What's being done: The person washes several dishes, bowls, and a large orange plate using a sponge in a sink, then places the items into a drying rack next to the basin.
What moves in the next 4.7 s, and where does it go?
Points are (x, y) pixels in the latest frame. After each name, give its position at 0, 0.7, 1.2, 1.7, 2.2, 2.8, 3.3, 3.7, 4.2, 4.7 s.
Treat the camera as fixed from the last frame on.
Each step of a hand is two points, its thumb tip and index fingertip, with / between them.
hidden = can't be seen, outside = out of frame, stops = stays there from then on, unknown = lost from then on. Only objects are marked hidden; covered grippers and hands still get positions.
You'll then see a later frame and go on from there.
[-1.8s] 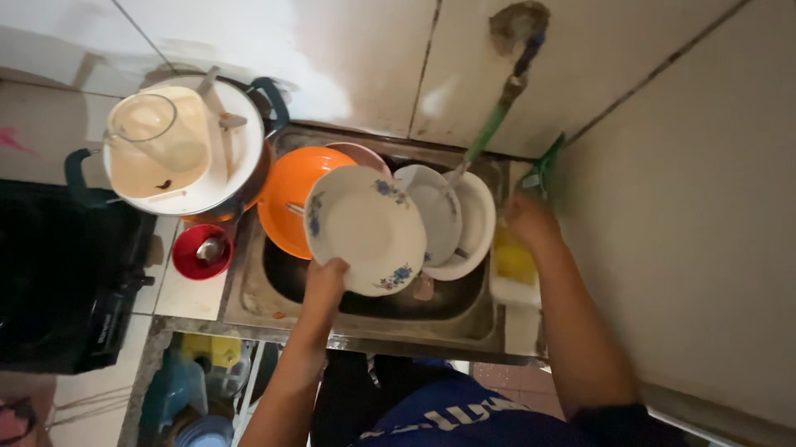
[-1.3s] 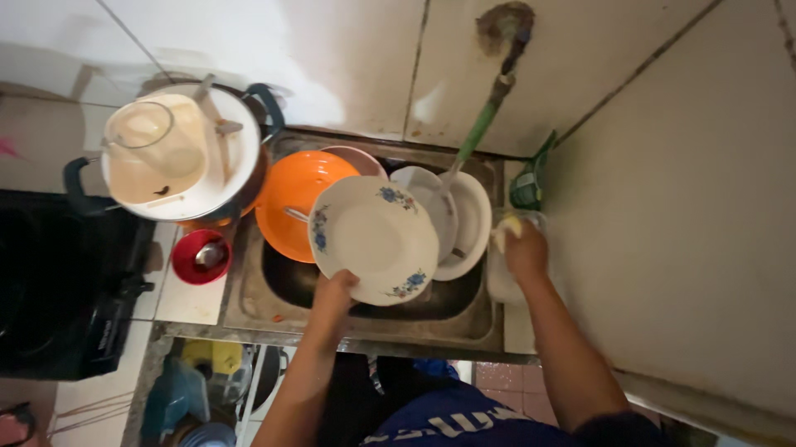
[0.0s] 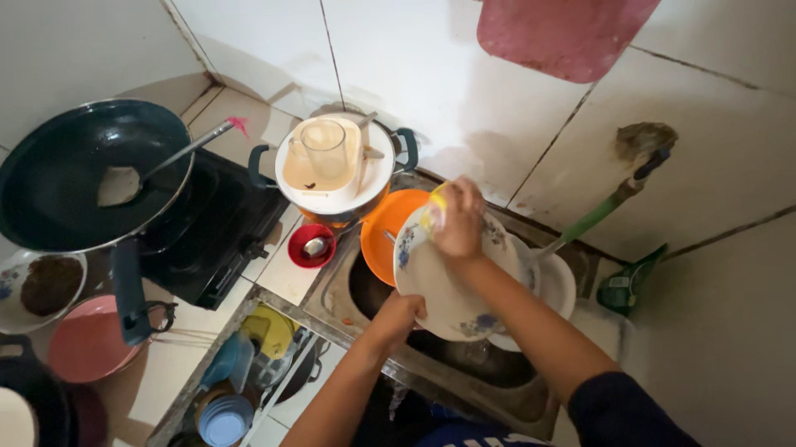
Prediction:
white bowl with blue flowers: (453, 273) (409, 237) (435, 256) (438, 264) (447, 237) (454, 263) (456, 292) (427, 254) (428, 275) (442, 276)
yellow sponge: (438, 205) (420, 279) (425, 284) (419, 292) (478, 268) (521, 252) (462, 237) (430, 310) (422, 276) (425, 277)
left hand: (423, 308)/(432, 290) (395, 290)/(391, 261) (413, 301)/(420, 271) (419, 288)/(425, 271) (403, 224)/(424, 237) (421, 243)/(435, 245) (435, 271)/(445, 267) (379, 237)/(401, 242) (384, 243)/(403, 254) (411, 245)/(433, 262)
right hand: (424, 219)/(434, 195) (423, 279)/(415, 249) (427, 290)/(428, 246) (416, 305)/(411, 260) (461, 271)/(464, 254) (509, 240)/(506, 254) (458, 224)/(465, 216) (431, 307)/(439, 294) (433, 272)/(435, 256) (431, 275)/(434, 250)

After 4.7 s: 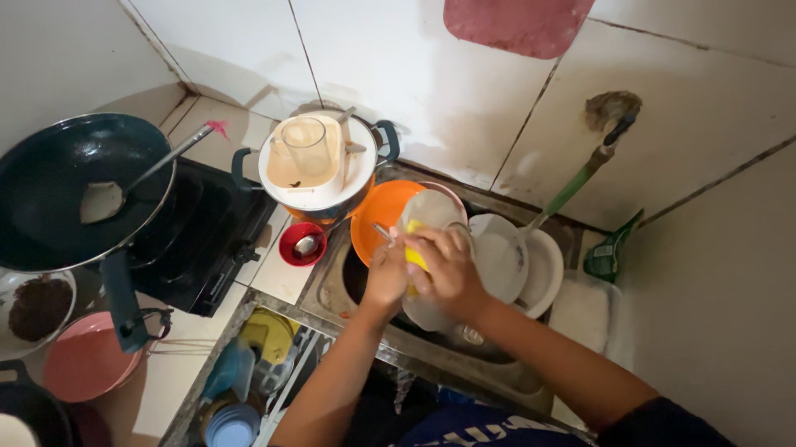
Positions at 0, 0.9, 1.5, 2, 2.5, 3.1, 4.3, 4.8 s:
white bowl with blue flowers: (432, 258) (424, 257) (431, 254) (428, 254) (452, 280) (438, 246) (414, 250) (465, 252)
yellow sponge: (414, 255) (484, 221) (449, 264) (443, 298) (433, 229) (480, 264) hidden (574, 288)
left hand: (398, 232)/(422, 246) (366, 235)/(385, 236) (378, 234)/(421, 261) (396, 275)/(408, 265) (418, 299)/(424, 281) (408, 272)/(415, 252) (384, 284)/(382, 260) (431, 270)/(441, 264)
right hand: (421, 257)/(421, 233) (486, 228)/(483, 218) (454, 272)/(463, 243) (448, 297)/(446, 274) (427, 245)/(433, 221) (473, 281)/(478, 262) (511, 190)/(512, 204) (517, 228)/(494, 234)

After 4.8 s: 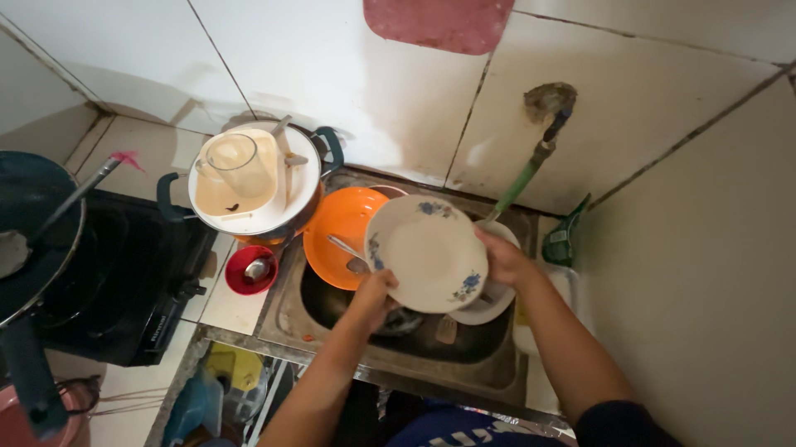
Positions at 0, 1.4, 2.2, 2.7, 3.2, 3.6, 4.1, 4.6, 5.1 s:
white bowl with blue flowers: (425, 253) (476, 256) (464, 246) (441, 250) (411, 260) (431, 256) (472, 241) (466, 232) (497, 236)
left hand: (393, 277)/(403, 268) (464, 234)/(456, 201) (472, 315)/(475, 273) (438, 289)/(437, 284) (396, 259)/(398, 251) (389, 244)/(401, 238) (425, 264)/(438, 265) (416, 251)/(434, 253) (450, 256)/(463, 263)
right hand: (474, 223)/(453, 231) (518, 256)/(504, 253) (513, 243)/(498, 239) (492, 212)/(468, 223) (445, 181)/(453, 191) (458, 209)/(445, 226) (502, 197)/(488, 202) (518, 195)/(498, 197) (553, 213)/(539, 209)

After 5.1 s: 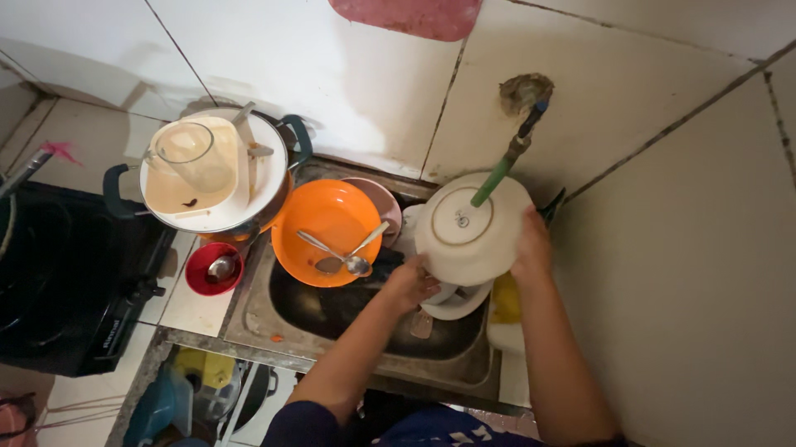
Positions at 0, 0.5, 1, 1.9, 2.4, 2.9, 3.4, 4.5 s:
white bowl with blue flowers: (474, 228) (450, 238) (416, 251) (431, 260) (408, 241) (418, 241) (461, 236) (458, 247)
left hand: (426, 250)/(439, 256) (388, 230)/(408, 228) (372, 230)/(385, 241) (428, 237)/(422, 254) (372, 218)/(386, 228) (358, 223)/(377, 219) (442, 219)/(418, 203) (401, 224)/(418, 226)
right hand: (529, 206)/(516, 202) (514, 220)/(486, 217) (454, 209)/(447, 220) (459, 211)/(448, 211) (401, 264)/(401, 235) (469, 215)/(452, 214) (501, 221)/(488, 219) (509, 234)/(490, 229)

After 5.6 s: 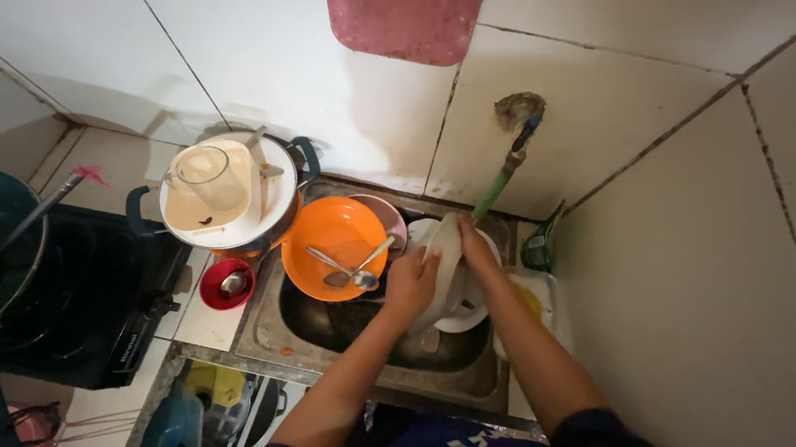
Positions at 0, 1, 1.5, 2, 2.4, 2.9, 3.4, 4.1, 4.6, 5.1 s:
white bowl with blue flowers: (439, 273) (408, 246) (456, 251) (470, 260) (470, 263) (472, 264) (480, 255) (457, 267) (430, 266) (438, 281)
left hand: (435, 253)/(429, 261) (364, 228)/(377, 224) (408, 243)/(409, 247) (447, 235)/(435, 225) (449, 231)/(432, 214) (450, 239)/(432, 228) (443, 256)/(427, 238) (400, 244)/(406, 242) (386, 242)/(394, 249) (417, 249)/(419, 261)
right hand: (458, 216)/(446, 223) (457, 239)/(455, 225) (505, 223)/(488, 225) (515, 242)/(504, 239) (515, 244)/(503, 239) (519, 246)/(507, 242) (532, 241)/(520, 238) (513, 254)/(497, 250) (474, 227)/(465, 226) (460, 218)/(455, 210)

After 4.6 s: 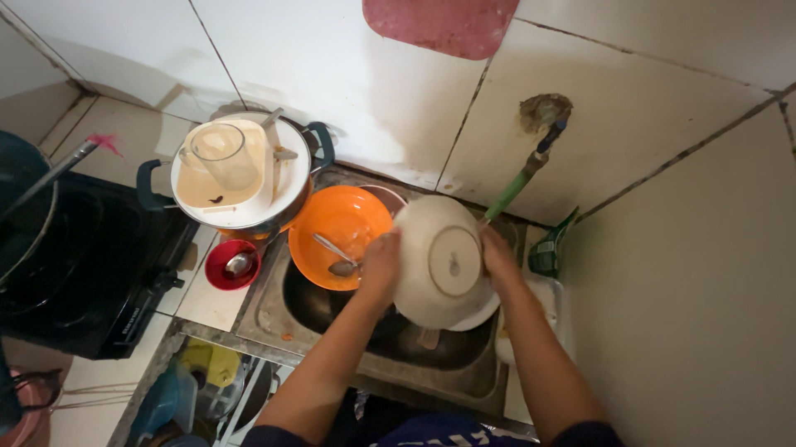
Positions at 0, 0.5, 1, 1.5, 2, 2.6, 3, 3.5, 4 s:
white bowl with blue flowers: (438, 262) (445, 277) (442, 260) (460, 263) (496, 255) (481, 259) (432, 276) (395, 253) (350, 272)
left hand: (397, 234)/(403, 242) (429, 243)/(429, 255) (400, 225)/(416, 238) (409, 234)/(405, 235) (452, 238)/(448, 235) (444, 235)/(432, 228) (445, 230)/(440, 214) (369, 212)/(388, 247) (302, 283)/(325, 281)
right hand: (485, 226)/(475, 225) (472, 216)/(467, 208) (468, 237)/(471, 216) (510, 238)/(492, 235) (547, 248)/(536, 244) (528, 250)/(515, 246) (469, 249)/(459, 249) (404, 289)/(411, 281) (384, 309)/(387, 288)

